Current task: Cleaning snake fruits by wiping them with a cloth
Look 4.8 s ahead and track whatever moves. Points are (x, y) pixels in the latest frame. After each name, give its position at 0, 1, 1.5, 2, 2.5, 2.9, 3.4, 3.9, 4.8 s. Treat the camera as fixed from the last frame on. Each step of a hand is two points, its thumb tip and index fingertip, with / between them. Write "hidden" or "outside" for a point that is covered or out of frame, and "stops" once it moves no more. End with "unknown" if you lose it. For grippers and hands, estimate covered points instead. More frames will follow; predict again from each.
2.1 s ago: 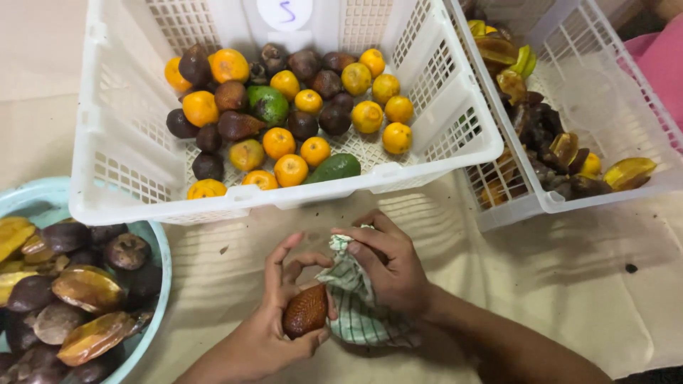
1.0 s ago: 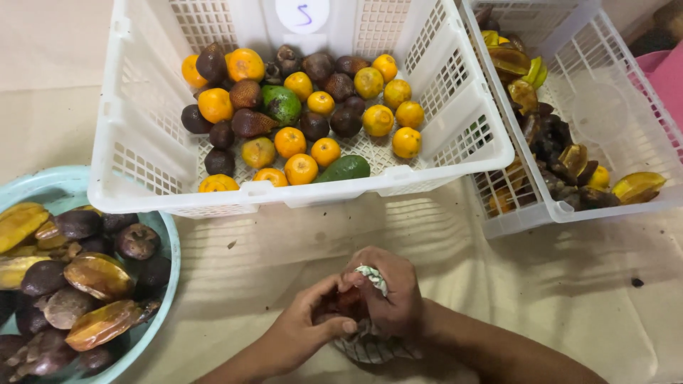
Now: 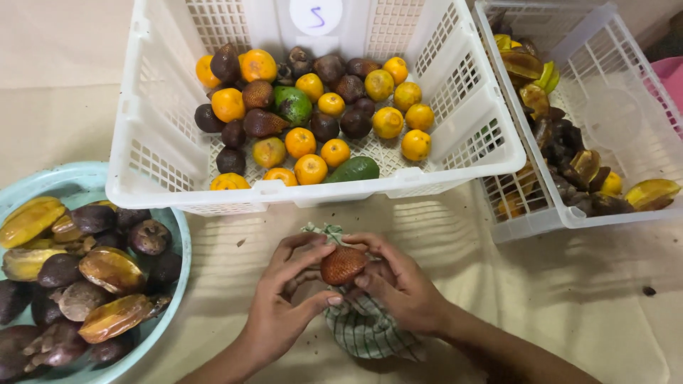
reddish-brown snake fruit: (344, 266) (340, 271) (338, 263) (340, 270) (346, 285) (345, 272) (349, 285) (331, 270) (339, 262)
left hand: (339, 295)/(332, 248) (337, 289)/(329, 260) (337, 289)/(324, 247) (335, 289)/(329, 252) (351, 313)/(336, 260) (327, 298)/(349, 278) (335, 294)/(340, 258) (337, 299)/(328, 251) (339, 285)/(334, 249)
right hand: (356, 279)/(343, 245) (351, 292)/(339, 250) (348, 293)/(343, 261) (351, 294)/(349, 244) (361, 271)/(343, 260) (354, 295)/(335, 254) (347, 307)/(350, 270) (343, 325)/(344, 246) (355, 281)/(341, 247)

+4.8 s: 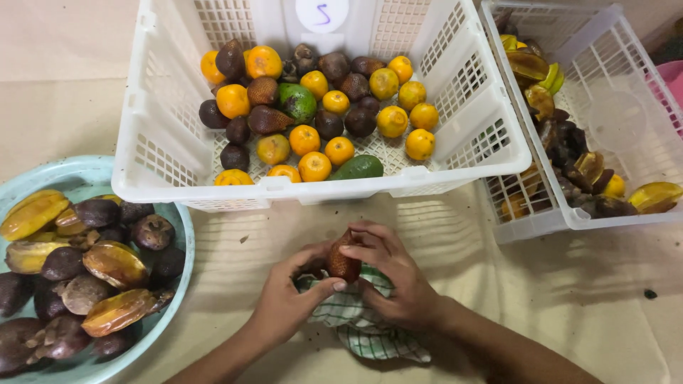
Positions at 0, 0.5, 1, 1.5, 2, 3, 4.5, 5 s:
reddish-brown snake fruit: (344, 259) (346, 271) (346, 265) (343, 238) (359, 252) (350, 247) (351, 257) (363, 253)
left hand: (342, 282)/(338, 247) (335, 285)/(337, 259) (345, 285)/(334, 246) (348, 258)/(327, 229) (358, 279)/(345, 238) (354, 271)/(339, 227) (349, 272)/(347, 243) (357, 279)/(340, 227)
right hand: (359, 278)/(346, 245) (346, 292)/(342, 245) (352, 280)/(345, 247) (364, 255)/(356, 212) (368, 265)/(357, 230) (376, 270)/(366, 228) (363, 278)/(355, 238) (368, 273)/(370, 241)

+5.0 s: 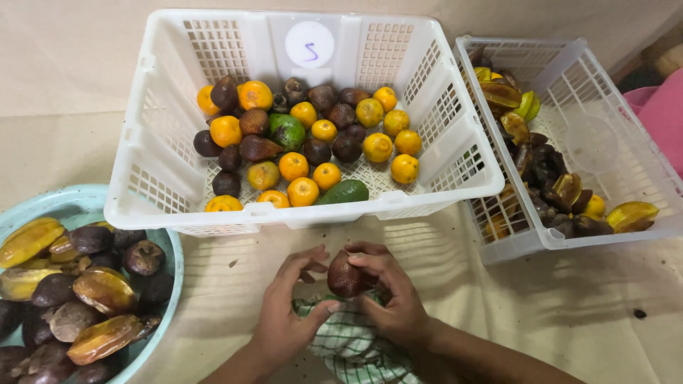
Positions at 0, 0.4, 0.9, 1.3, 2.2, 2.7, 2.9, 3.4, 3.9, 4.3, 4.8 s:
reddish-brown snake fruit: (345, 275) (341, 273) (337, 262) (341, 267) (333, 270) (332, 274) (332, 270) (342, 265) (334, 274) (332, 267) (341, 268)
left hand: (340, 301)/(324, 250) (341, 294)/(337, 267) (335, 288)/(327, 254) (323, 287)/(327, 257) (342, 296)/(325, 255) (344, 296)/(322, 256) (342, 293)/(320, 255) (340, 298)/(325, 260) (335, 288)/(332, 259) (336, 292)/(327, 255) (337, 292)/(327, 256)
right hand: (351, 295)/(351, 263) (349, 292)/(347, 271) (357, 282)/(354, 243) (347, 289)/(345, 248) (341, 294)/(344, 254) (338, 294)/(340, 252) (349, 284)/(341, 247) (348, 288)/(346, 249) (344, 292)/(339, 263) (351, 283)/(342, 248) (345, 290)/(344, 251)

